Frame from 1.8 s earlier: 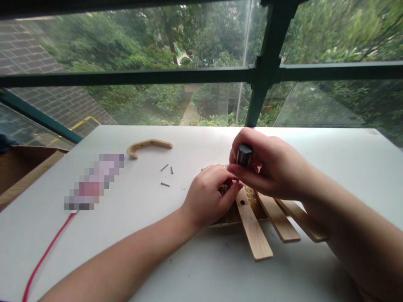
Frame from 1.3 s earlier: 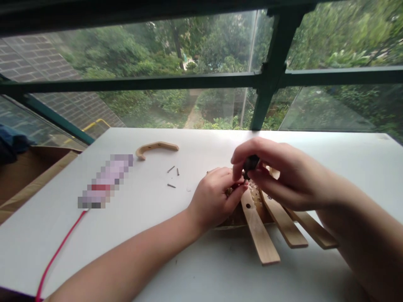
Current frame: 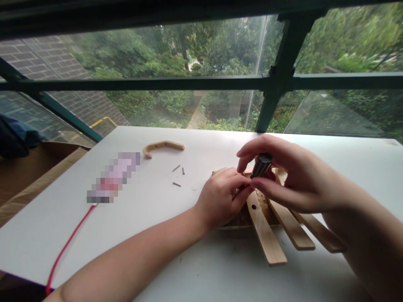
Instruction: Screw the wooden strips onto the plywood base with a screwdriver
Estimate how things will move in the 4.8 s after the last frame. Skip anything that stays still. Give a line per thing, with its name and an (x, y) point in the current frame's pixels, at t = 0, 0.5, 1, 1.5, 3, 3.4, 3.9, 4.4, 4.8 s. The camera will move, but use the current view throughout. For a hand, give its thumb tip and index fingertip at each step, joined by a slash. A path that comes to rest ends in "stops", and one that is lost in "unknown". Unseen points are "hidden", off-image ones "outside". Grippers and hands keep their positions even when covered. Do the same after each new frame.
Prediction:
left hand: (254, 187)/(252, 188) (252, 187)/(251, 189) (247, 186)/(251, 187) (245, 195)/(247, 192) (251, 188)/(248, 189) stops
right hand: (259, 187)/(244, 162) (258, 177)/(256, 169) (255, 175)/(262, 166) (254, 177)/(262, 168) (267, 184)/(249, 166) (260, 186)/(253, 175) (257, 184)/(252, 173) (262, 194)/(240, 167) (260, 188)/(250, 177)

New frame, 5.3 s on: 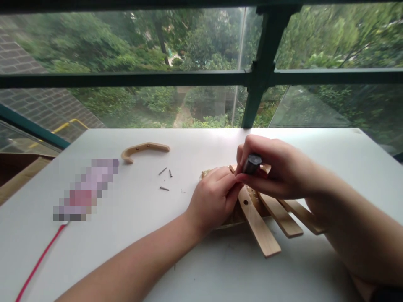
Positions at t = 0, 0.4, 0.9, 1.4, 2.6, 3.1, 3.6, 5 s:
black-handled screwdriver: (251, 165) (248, 165) (248, 163) (250, 161) (240, 163) (246, 163) (246, 162) (244, 160)
right hand: (244, 181)/(244, 170) (260, 175)/(235, 167) (250, 174)/(247, 172) (239, 175)/(258, 165) (239, 177)/(249, 172) (252, 173)/(239, 171) (241, 178)/(257, 170) (238, 174)/(254, 165)

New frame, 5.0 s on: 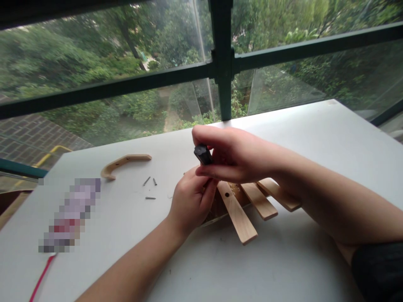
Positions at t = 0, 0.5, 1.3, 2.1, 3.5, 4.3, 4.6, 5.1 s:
right hand: (202, 171)/(212, 159) (212, 166)/(196, 167) (200, 173)/(206, 165) (211, 170)/(208, 166) (201, 175)/(210, 165) (206, 171)/(210, 162) (202, 175)/(211, 164) (216, 169)/(196, 167)

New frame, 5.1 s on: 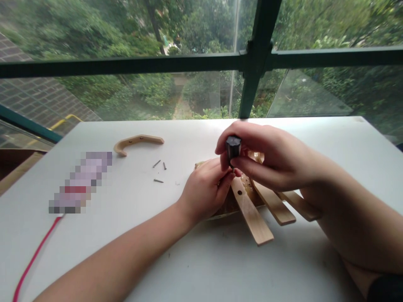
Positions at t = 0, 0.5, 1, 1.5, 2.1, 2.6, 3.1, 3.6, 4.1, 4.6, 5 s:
right hand: (241, 163)/(223, 157) (229, 165)/(235, 157) (228, 167)/(238, 158) (230, 173)/(233, 160) (234, 171)/(232, 161) (231, 176)/(224, 159) (231, 170)/(227, 163) (230, 170)/(220, 158) (231, 170)/(227, 167) (225, 172)/(226, 159) (230, 164)/(232, 161)

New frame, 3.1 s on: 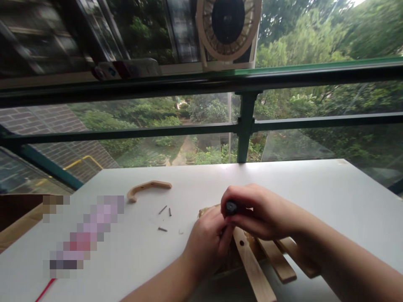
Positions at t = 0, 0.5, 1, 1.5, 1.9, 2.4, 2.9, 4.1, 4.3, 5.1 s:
right hand: (232, 221)/(228, 214) (230, 220)/(222, 210) (232, 220)/(228, 216) (227, 222)/(227, 210) (230, 216)/(231, 212) (226, 219)/(231, 209) (226, 219)/(228, 209) (239, 216)/(223, 208) (237, 215)/(228, 211) (236, 213)/(224, 204)

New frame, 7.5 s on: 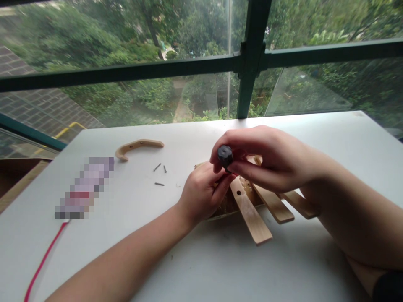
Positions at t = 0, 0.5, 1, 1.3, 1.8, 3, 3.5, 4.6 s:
black-handled screwdriver: (225, 157) (232, 154) (234, 156) (229, 157) (235, 156) (231, 157) (231, 157) (234, 152)
left hand: (231, 177)/(230, 182) (231, 176)/(235, 174) (231, 177)/(231, 179) stops
right hand: (237, 170)/(219, 167) (229, 166)/(227, 162) (239, 171)/(219, 166) (228, 172)/(230, 167) (233, 177)/(220, 164) (225, 173)/(228, 166) (241, 171)/(218, 162) (241, 167)/(227, 166)

